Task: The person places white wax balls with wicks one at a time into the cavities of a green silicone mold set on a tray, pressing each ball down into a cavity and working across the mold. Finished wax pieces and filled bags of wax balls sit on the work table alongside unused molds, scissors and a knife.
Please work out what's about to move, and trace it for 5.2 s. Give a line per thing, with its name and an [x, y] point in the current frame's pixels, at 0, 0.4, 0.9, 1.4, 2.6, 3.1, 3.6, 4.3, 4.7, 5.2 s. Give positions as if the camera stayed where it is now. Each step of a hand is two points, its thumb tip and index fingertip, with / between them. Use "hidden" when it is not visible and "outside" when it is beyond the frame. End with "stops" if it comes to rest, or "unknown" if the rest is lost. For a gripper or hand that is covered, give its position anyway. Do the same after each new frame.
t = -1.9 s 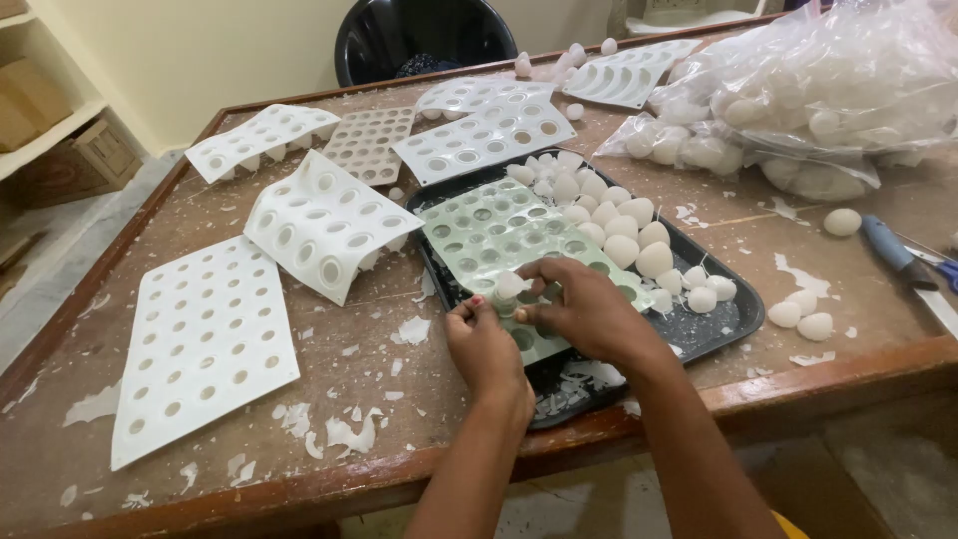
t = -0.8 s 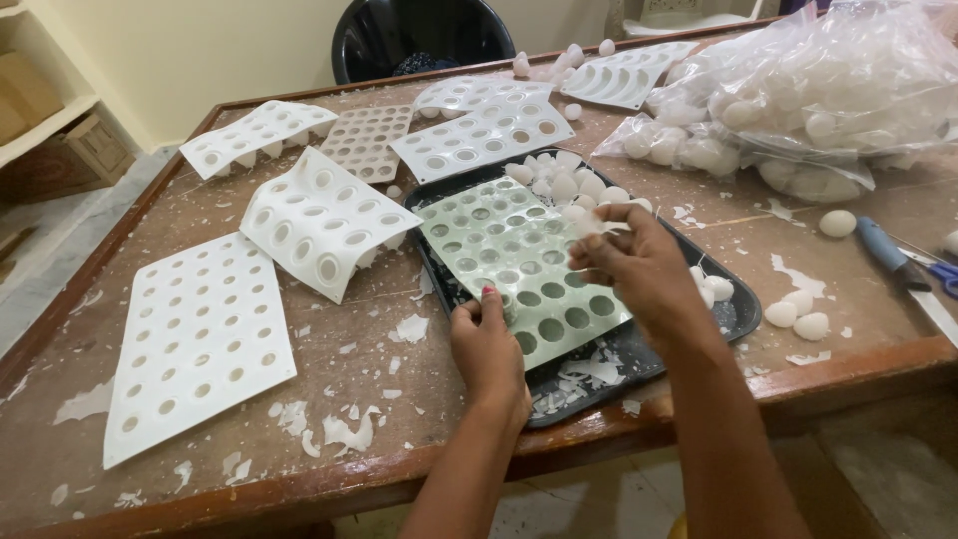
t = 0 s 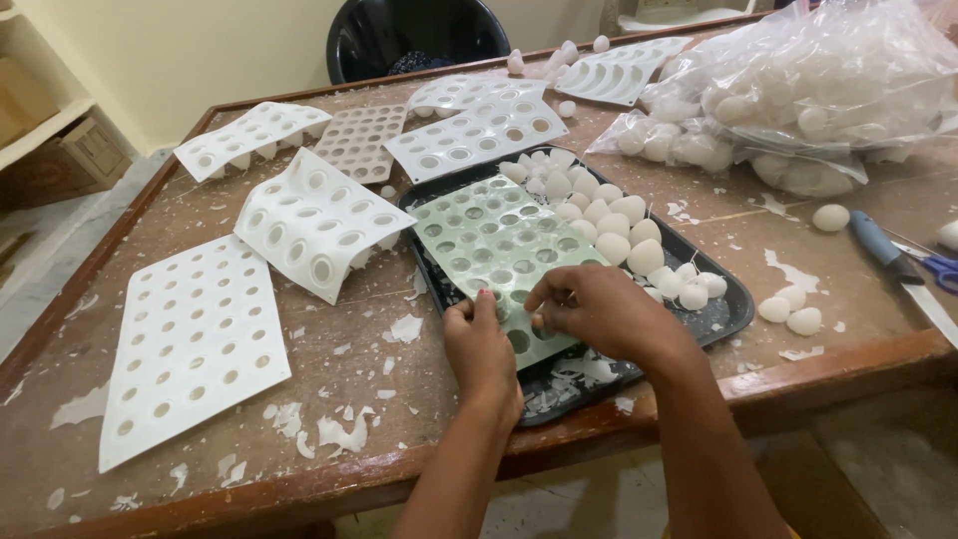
left hand: [483, 291]/[489, 299] [491, 301]/[485, 307] [501, 297]/[480, 302] [503, 307]/[473, 306] [468, 276]/[480, 284] [471, 276]/[478, 285] [472, 279]/[475, 283] [470, 283]/[476, 290] [465, 275]/[476, 289] [465, 276]/[476, 288]
right hand: [534, 323]/[532, 310] [535, 322]/[534, 294] [521, 327]/[516, 302] [532, 329]/[530, 305] [502, 293]/[499, 263] [507, 310]/[514, 282] [514, 310]/[517, 282] [531, 276]/[532, 277] [720, 218]/[696, 216] [791, 155]/[813, 137]

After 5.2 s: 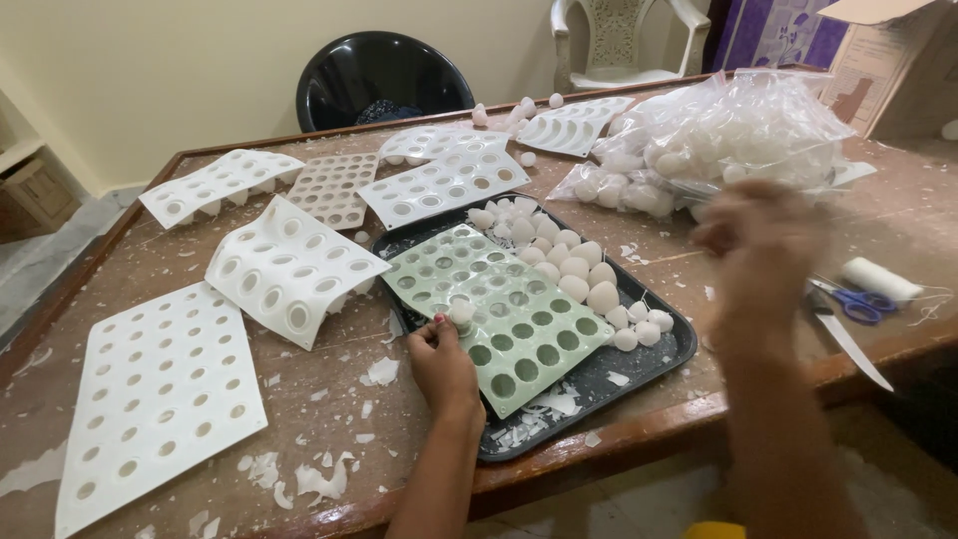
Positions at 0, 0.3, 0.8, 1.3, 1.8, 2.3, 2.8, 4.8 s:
white wax ball: [460, 311] [458, 311] [669, 230] [670, 264] [671, 301] stops
left hand: [439, 314]/[449, 325] [440, 317]/[448, 328] [441, 311]/[451, 324] [454, 318]/[445, 327] [447, 318]/[441, 324] [460, 328]/[440, 330] [474, 329]/[443, 331] [490, 329]/[445, 328]
right hand: [711, 206]/[727, 191] [464, 322]/[473, 293] [656, 249]/[661, 226] [737, 276]/[710, 250] [500, 333]/[483, 323] [513, 324]/[498, 314] [753, 220]/[758, 207] [886, 215]/[891, 211]

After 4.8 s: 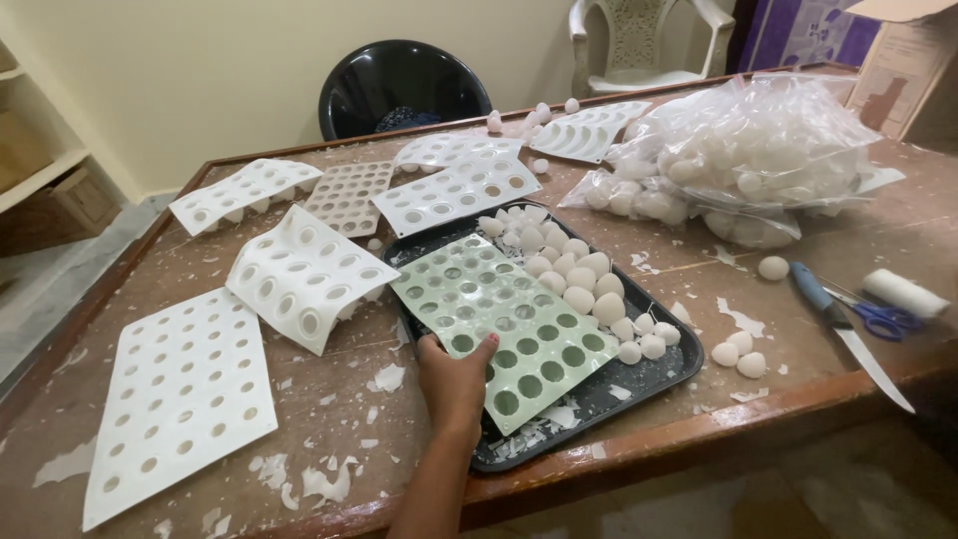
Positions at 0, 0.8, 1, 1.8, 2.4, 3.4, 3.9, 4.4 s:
left hand: [494, 338]/[450, 337] [463, 338]/[443, 332] [466, 341]/[445, 335] [467, 347]/[443, 337] [444, 343]/[435, 331] [437, 342]/[439, 336] [439, 349]/[434, 331] [441, 352]/[432, 335]
right hand: [914, 222]/[920, 217] [509, 314]/[493, 304] [497, 308]/[490, 299] [460, 327]/[454, 315] [466, 308]/[463, 307] [448, 332]/[451, 325] [471, 307]/[472, 302] [453, 312]/[454, 307]

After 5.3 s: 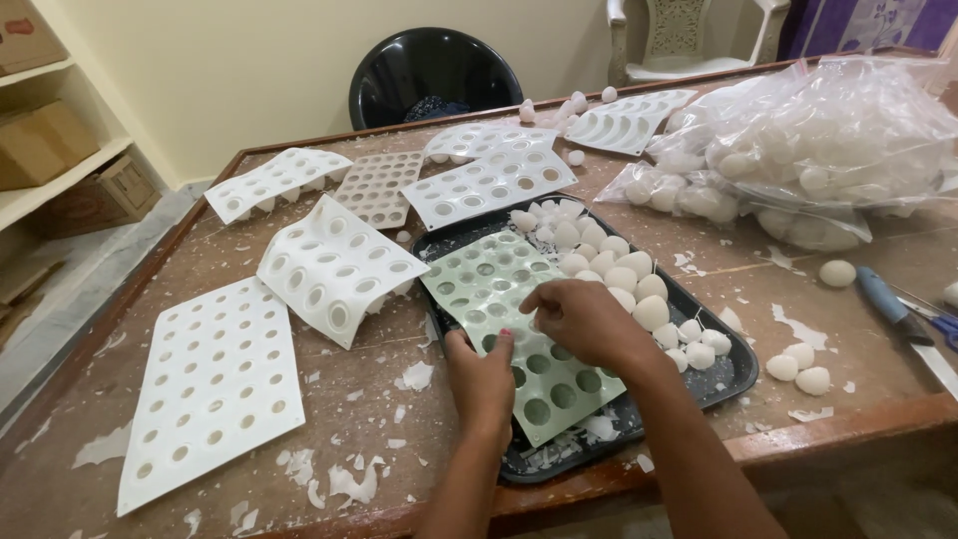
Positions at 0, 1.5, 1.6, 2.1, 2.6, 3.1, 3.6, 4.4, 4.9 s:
white wax ball: hidden hidden hidden hidden hidden [511, 321] [513, 327] [517, 323] [595, 262]
left hand: [506, 332]/[482, 335] [503, 335]/[502, 327] [501, 336]/[502, 327] [500, 339]/[500, 327] [498, 336]/[496, 324] [494, 317]/[499, 324] [492, 324]/[491, 318] [493, 325]/[486, 322] [487, 315]/[498, 318]
right hand: [541, 324]/[524, 305] [523, 312]/[523, 311] [519, 316]/[521, 313] [524, 316]/[515, 322] [521, 314]/[509, 323] [527, 339]/[532, 323] [526, 353]/[518, 319] [518, 349]/[513, 309] [586, 282]/[579, 259]

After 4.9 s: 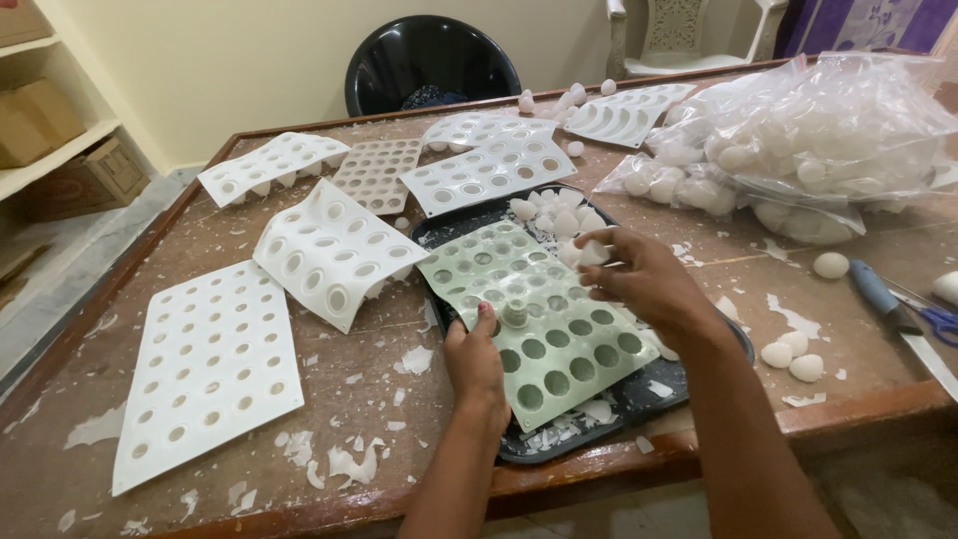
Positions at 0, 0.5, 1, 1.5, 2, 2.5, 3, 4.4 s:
left hand: [485, 305]/[495, 309] [509, 308]/[495, 311] [487, 310]/[487, 304] [485, 313]/[487, 308] [521, 324]/[480, 319] [518, 325]/[480, 313] [526, 325]/[489, 316] [527, 325]/[519, 328]
right hand: [585, 272]/[577, 250] [599, 283]/[565, 278] [548, 350]/[514, 331] [536, 308]/[516, 300] [566, 302]/[556, 293] [569, 280]/[568, 277] [586, 309]/[584, 293] [544, 334]/[545, 296]

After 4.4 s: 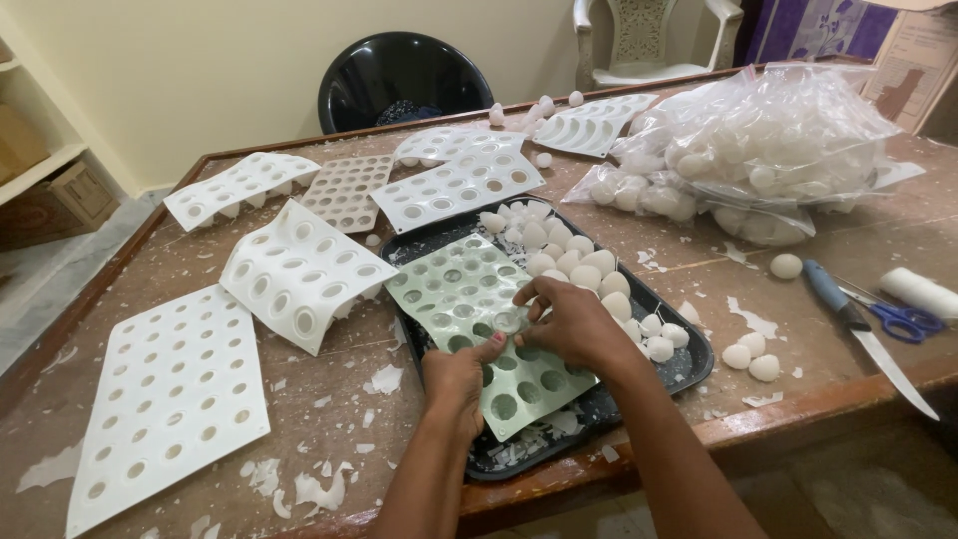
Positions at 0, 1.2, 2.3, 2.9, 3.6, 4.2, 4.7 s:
white wax ball: [507, 320] [620, 268] hidden hidden hidden hidden hidden
left hand: [503, 338]/[496, 341] [503, 345]/[492, 341] [497, 344]/[476, 318] [493, 344]/[484, 338] stops
right hand: [519, 346]/[520, 308] [614, 288]/[595, 257] [525, 341]/[505, 332] [567, 333]/[536, 338] [546, 330]/[547, 313] [538, 321]/[541, 317] [558, 325]/[553, 317]

